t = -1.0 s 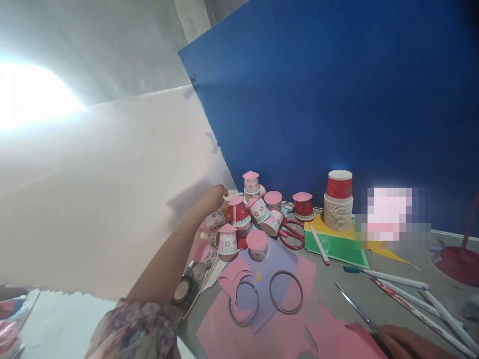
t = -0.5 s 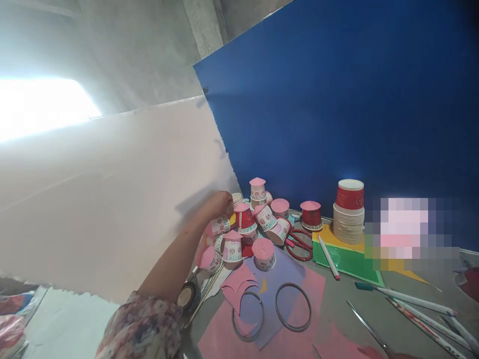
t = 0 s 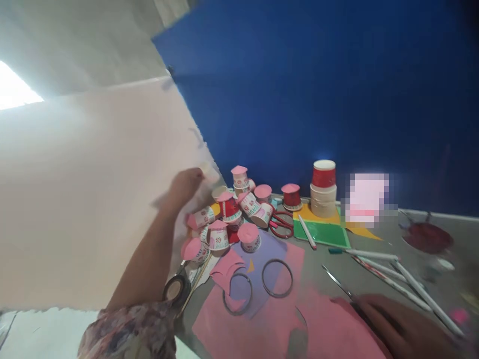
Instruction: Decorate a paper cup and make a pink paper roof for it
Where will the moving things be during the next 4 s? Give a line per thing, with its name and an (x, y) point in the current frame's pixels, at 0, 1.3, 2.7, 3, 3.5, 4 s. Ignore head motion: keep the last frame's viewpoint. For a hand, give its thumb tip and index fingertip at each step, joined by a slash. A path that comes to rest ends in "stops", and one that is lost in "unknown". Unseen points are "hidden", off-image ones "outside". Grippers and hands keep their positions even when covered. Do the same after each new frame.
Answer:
plain white paper cup: hidden (247, 336) (346, 300) (348, 274) (315, 267) hidden
black-handled scissors: (350, 297) (370, 274) stops
left hand: (200, 178)/(201, 181) (263, 291)/(258, 298) (347, 283)/(338, 278) (360, 314)/(336, 262) (331, 279)/(317, 259) unknown
right hand: (363, 304)/(355, 306) (355, 303)/(361, 313) (384, 310)/(374, 316) (375, 301)/(365, 304) (359, 314)/(357, 320) (356, 264)/(346, 276)

